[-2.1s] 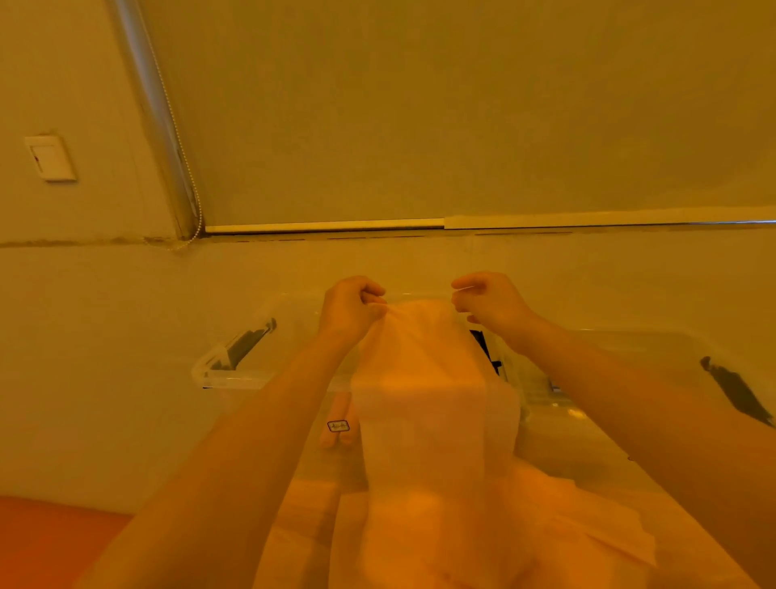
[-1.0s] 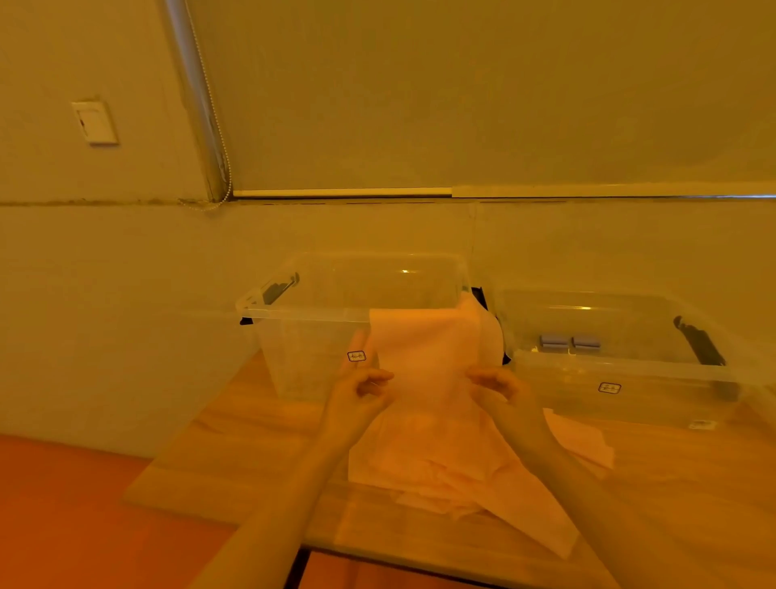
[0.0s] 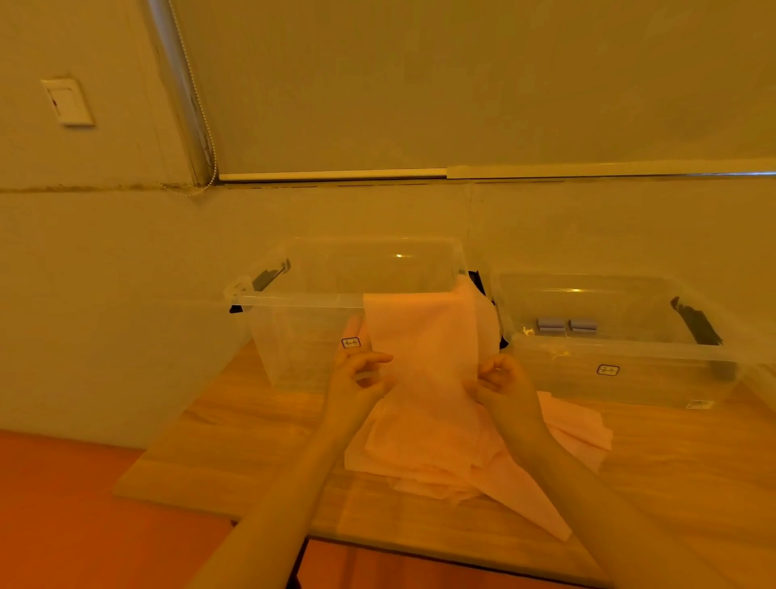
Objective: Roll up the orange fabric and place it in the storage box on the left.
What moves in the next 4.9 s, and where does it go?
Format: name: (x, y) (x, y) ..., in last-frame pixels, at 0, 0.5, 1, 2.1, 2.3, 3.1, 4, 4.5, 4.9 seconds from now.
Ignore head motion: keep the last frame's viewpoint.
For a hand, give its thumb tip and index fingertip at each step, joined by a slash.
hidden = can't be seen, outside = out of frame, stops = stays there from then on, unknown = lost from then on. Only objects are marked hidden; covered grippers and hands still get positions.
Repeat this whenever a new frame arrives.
orange fabric strip: (422, 370) (426, 382) (430, 409) (433, 399) stops
left hand: (396, 374)/(391, 355) (404, 396)/(407, 373) (405, 465)/(407, 439) (404, 509)/(406, 495) (406, 497)/(406, 507) (395, 491)/(384, 499) (392, 495)/(401, 487) (394, 489)/(393, 490) (399, 504)/(401, 490)
right hand: (465, 383)/(476, 369) (473, 393)/(467, 380) (459, 451)/(457, 428) (489, 501)/(483, 491) (493, 494)/(488, 497) (495, 495)/(507, 487) (499, 495)/(492, 491) (499, 496)/(502, 487) (495, 498)/(492, 481)

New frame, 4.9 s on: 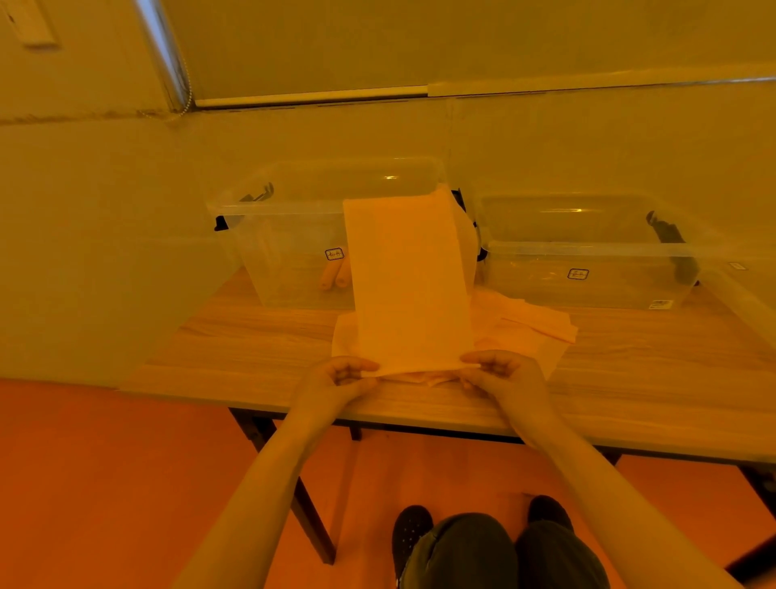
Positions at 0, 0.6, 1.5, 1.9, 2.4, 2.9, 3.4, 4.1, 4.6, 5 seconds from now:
left hand: (378, 377)/(379, 366) (369, 367)/(372, 365) (372, 364)/(379, 366) (365, 362)/(372, 362) (369, 365)/(375, 368) (371, 368)/(375, 366) (372, 374)/(373, 364) (374, 369)/(375, 368) stops

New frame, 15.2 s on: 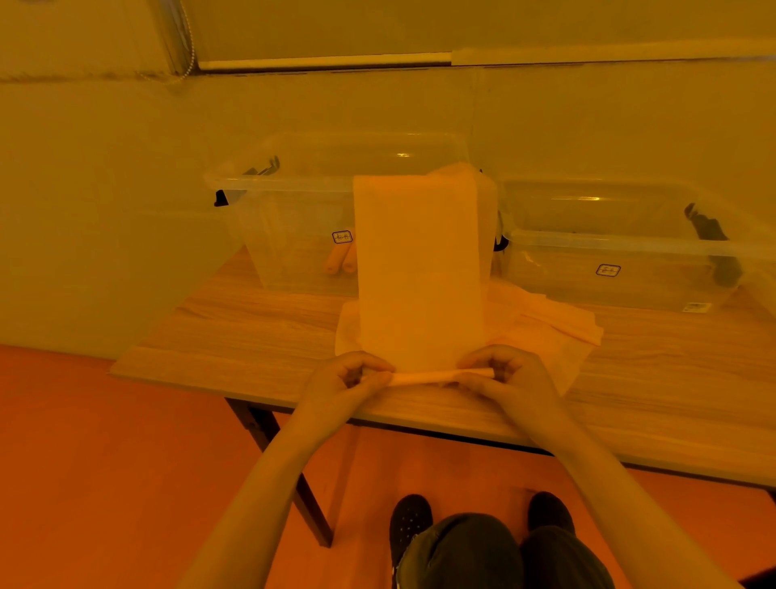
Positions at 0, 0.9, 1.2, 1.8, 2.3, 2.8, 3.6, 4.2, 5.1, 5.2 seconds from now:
orange fabric strip: (420, 284) (429, 368) (430, 366) (481, 204) (476, 305) (479, 334) (474, 349) stops
left hand: (390, 373)/(395, 368) (388, 375)/(392, 368) (390, 371)/(397, 360) (426, 172)/(434, 153) (432, 307)/(436, 295) (426, 345)/(426, 330) stops
right hand: (458, 374)/(459, 366) (459, 377)/(459, 364) (461, 371)/(463, 357) (526, 173)/(530, 148) (506, 317)/(505, 303) (513, 344)/(520, 329) (517, 352)/(520, 342) stops

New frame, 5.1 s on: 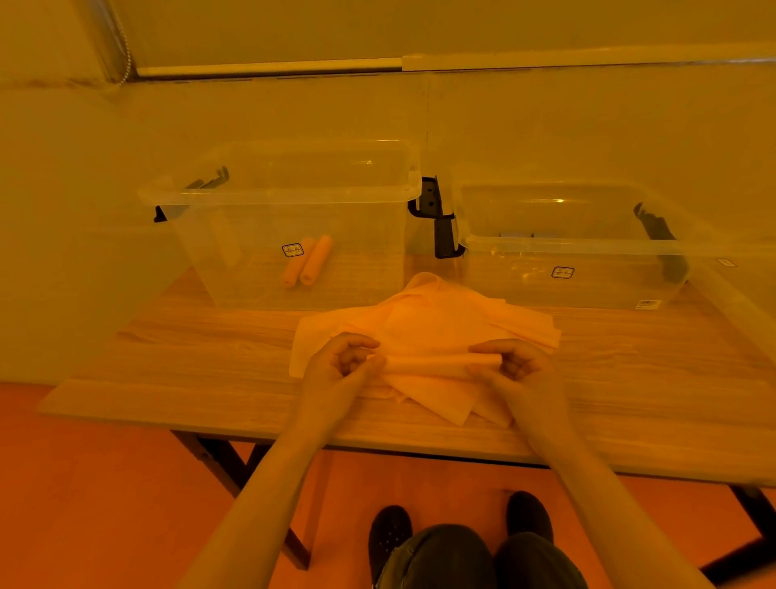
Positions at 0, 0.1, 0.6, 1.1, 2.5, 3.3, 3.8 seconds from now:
orange fabric strip: (433, 362) (433, 363) (432, 362) (430, 358) (420, 357) (416, 359) (415, 362)

